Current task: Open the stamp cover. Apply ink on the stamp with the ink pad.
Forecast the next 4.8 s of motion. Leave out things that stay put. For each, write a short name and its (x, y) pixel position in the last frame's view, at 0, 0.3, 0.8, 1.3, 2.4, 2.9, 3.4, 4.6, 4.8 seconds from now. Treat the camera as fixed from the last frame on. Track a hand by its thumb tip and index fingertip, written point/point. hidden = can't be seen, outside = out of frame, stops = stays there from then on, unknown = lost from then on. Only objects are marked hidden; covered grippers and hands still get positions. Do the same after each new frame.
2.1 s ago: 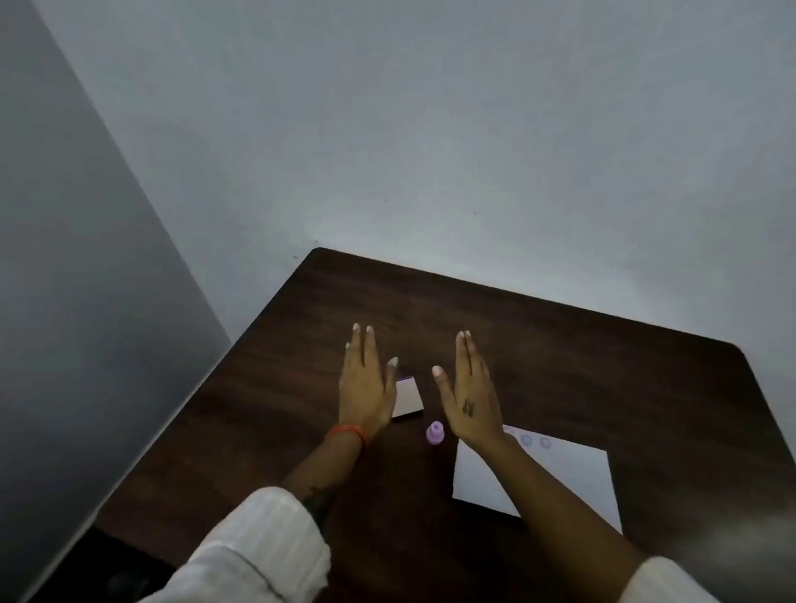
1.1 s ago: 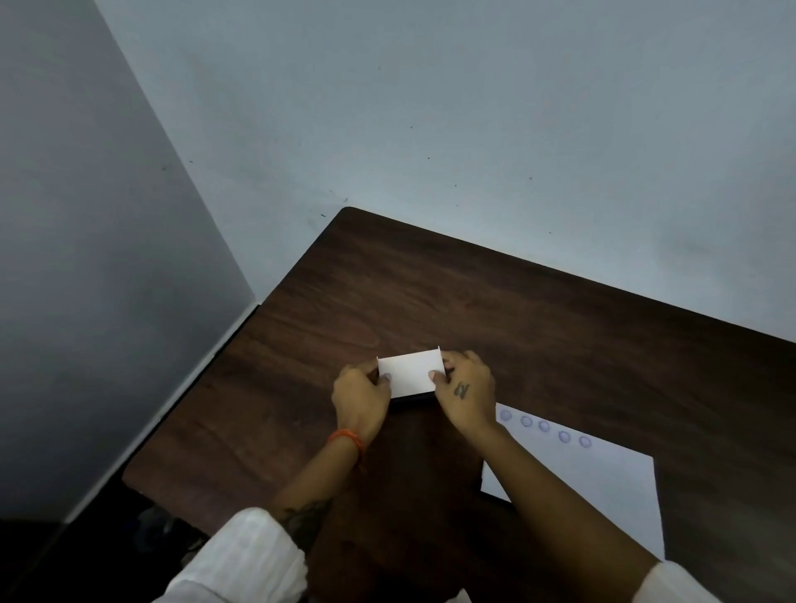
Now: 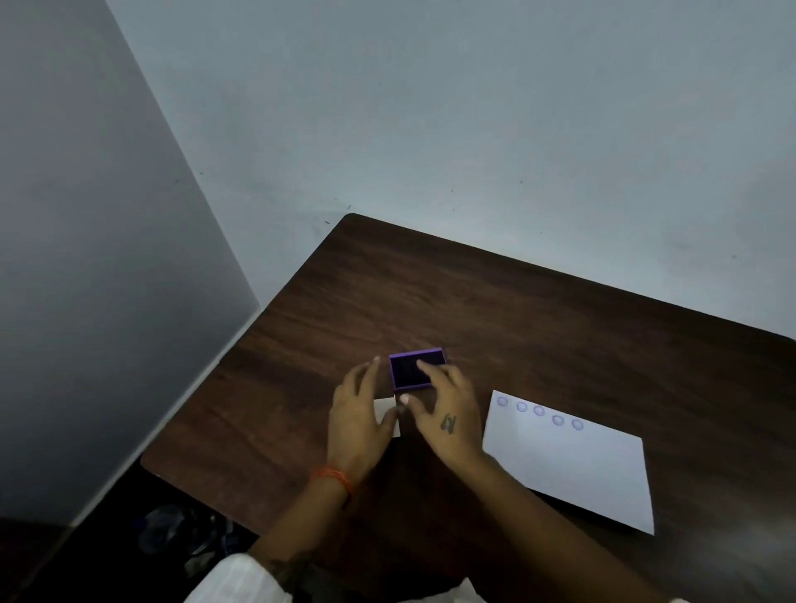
small purple stamp: hidden (465, 402) (471, 398) (475, 399) (509, 381) (500, 371) (471, 353) (451, 344) (446, 343)
round purple stamp cap: hidden hidden (465, 405) (466, 401) (459, 424) stops
left hand: (399, 404)/(375, 354) (458, 417)/(453, 374) (467, 404)/(469, 393) (475, 408)/(477, 392) (464, 430)/(464, 409) (429, 397)/(425, 370) (402, 387)/(386, 344) stops
right hand: (406, 394)/(420, 360) (464, 392)/(470, 376) (468, 393)/(466, 395) (475, 390)/(478, 387) (514, 388)/(504, 375) (505, 379)/(497, 362) (475, 362)/(470, 343) (456, 350)/(449, 332) (447, 350)/(441, 335)

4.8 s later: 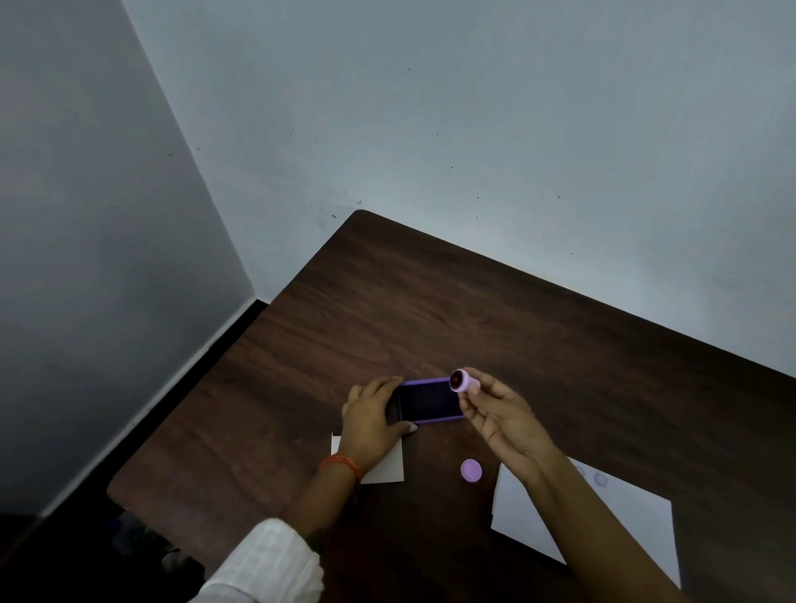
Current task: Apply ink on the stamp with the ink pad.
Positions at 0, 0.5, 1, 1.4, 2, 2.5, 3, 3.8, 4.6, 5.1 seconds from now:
small purple stamp: (464, 382) (416, 402) (413, 400) (411, 391) (411, 388) (406, 403) (397, 397) (404, 396) (419, 395) (430, 386)
left hand: (413, 420)/(398, 371) (412, 421)/(398, 370) (413, 419)/(400, 368) (409, 414)/(399, 365) (411, 412)/(398, 362) (406, 412)/(394, 361) (395, 408)/(386, 358) (391, 406)/(381, 354) (397, 408)/(384, 357) (403, 411)/(388, 359)
right hand: (465, 390)/(459, 371) (421, 400)/(410, 387) (419, 393)/(410, 386) (416, 391)/(408, 380) (418, 395)/(408, 380) (411, 396)/(400, 384) (402, 395)/(392, 380) (406, 392)/(398, 379) (417, 389)/(412, 380) (432, 379)/(431, 382)

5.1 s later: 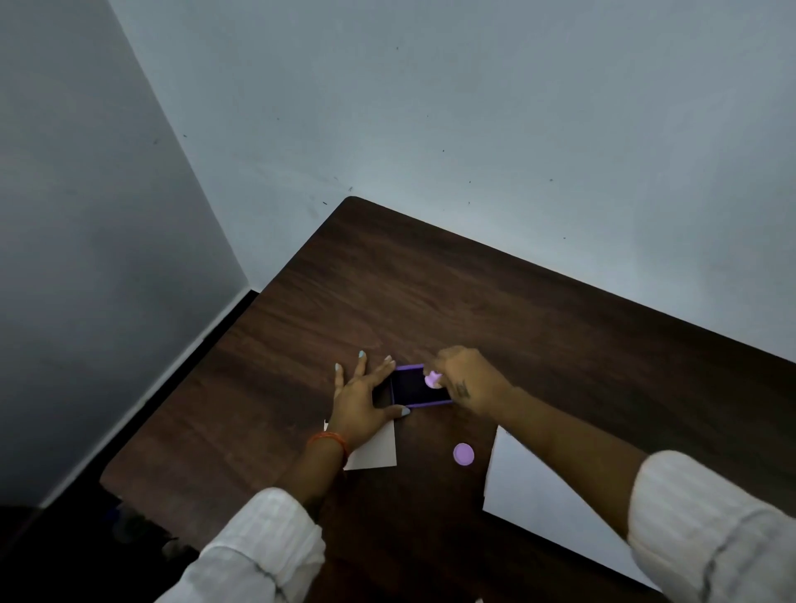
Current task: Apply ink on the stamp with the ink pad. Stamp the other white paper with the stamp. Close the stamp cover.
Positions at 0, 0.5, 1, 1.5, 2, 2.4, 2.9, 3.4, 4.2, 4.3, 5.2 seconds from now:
small purple stamp: (434, 379) (436, 382) (457, 365) (598, 423) (733, 505) (691, 494) (628, 479) (620, 477) (618, 477) (619, 478) (660, 525)
left hand: (407, 403)/(392, 352) (410, 405)/(395, 353) (418, 408)/(404, 357) (426, 414)/(413, 360) (576, 470)/(570, 408) (612, 509)/(606, 447) (603, 511)/(599, 447) (604, 512)/(599, 447) (604, 514)/(598, 447) (604, 512)/(598, 447) (491, 472)/(483, 420)
right hand: (436, 372)/(434, 375) (433, 375)/(429, 368) (453, 370)/(452, 357) (601, 436)/(586, 420) (732, 510)/(717, 493) (680, 489)/(697, 484) (626, 484)/(622, 470) (624, 477)/(619, 464) (619, 478)/(616, 460) (621, 480)/(617, 461) (665, 535)/(646, 513)

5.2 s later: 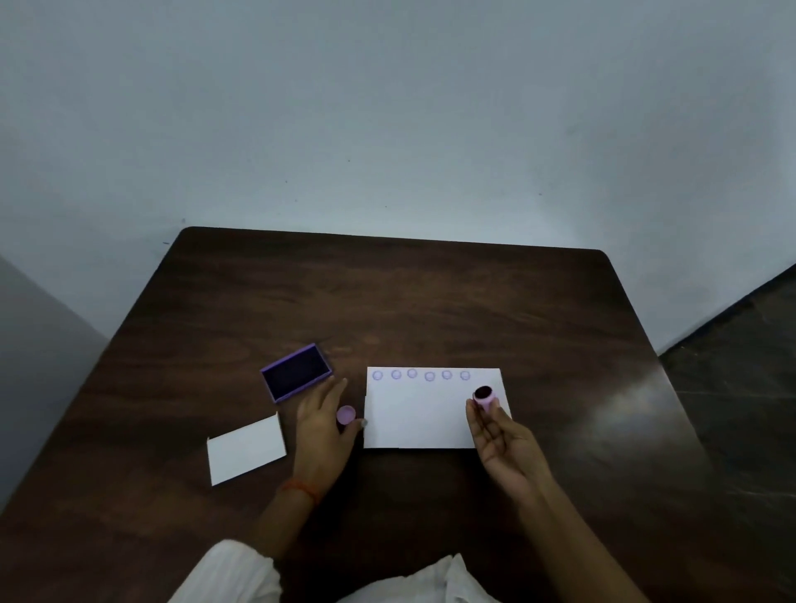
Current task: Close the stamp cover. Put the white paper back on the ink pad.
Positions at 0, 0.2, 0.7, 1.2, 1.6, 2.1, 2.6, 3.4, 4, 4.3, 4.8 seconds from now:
small white paper card: (246, 449) (246, 449) (246, 449) (246, 449) (246, 449) (246, 449) (246, 449) (246, 449) (246, 449) (252, 451) (267, 447)
small purple stamp: (484, 397) (471, 401) (441, 401) (380, 399) (375, 401) (376, 402) (372, 399) (342, 386) (335, 397) stops
round purple stamp cap: (346, 414) (346, 414) (351, 407) (364, 403) (363, 405) (365, 406) (362, 404) (339, 392) (338, 403) stops
left hand: (361, 418)/(343, 377) (353, 424)/(337, 391) (358, 406)/(354, 393) (375, 412)/(374, 387) (373, 417)/(370, 392) (376, 410)/(372, 397) (373, 402)/(367, 394) (341, 407)/(328, 376) (286, 406)/(266, 380) (235, 440)/(199, 424) (250, 445)/(216, 440)
right hand: (486, 402)/(475, 393) (475, 405)/(464, 398) (441, 403)/(435, 393) (375, 398)/(375, 383) (363, 401)/(364, 391) (375, 395)/(376, 384) (368, 395)/(371, 389) (340, 383)/(340, 389) (304, 399)/(313, 364) (268, 440)/(282, 405) (280, 446)/(285, 410)

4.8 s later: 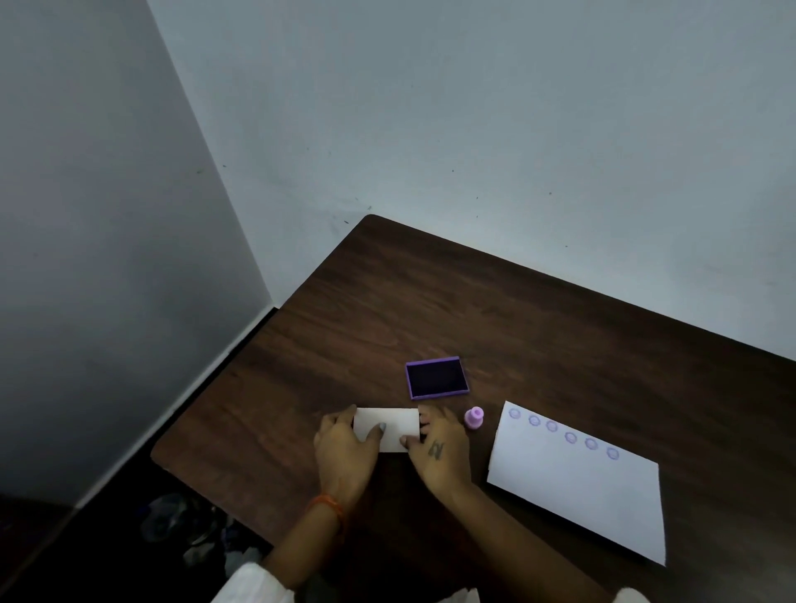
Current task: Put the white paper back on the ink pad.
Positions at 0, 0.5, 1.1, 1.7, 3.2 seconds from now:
small white paper card: (387, 429) (440, 380) stops
left hand: (381, 422)/(352, 404) (418, 389)/(404, 362) (421, 394)/(406, 369) (418, 390)/(407, 370) (415, 379)/(404, 370)
right hand: (403, 434)/(415, 403) (460, 379)/(470, 357) (458, 382)/(468, 363) (457, 384)/(464, 364) (461, 378)/(465, 368)

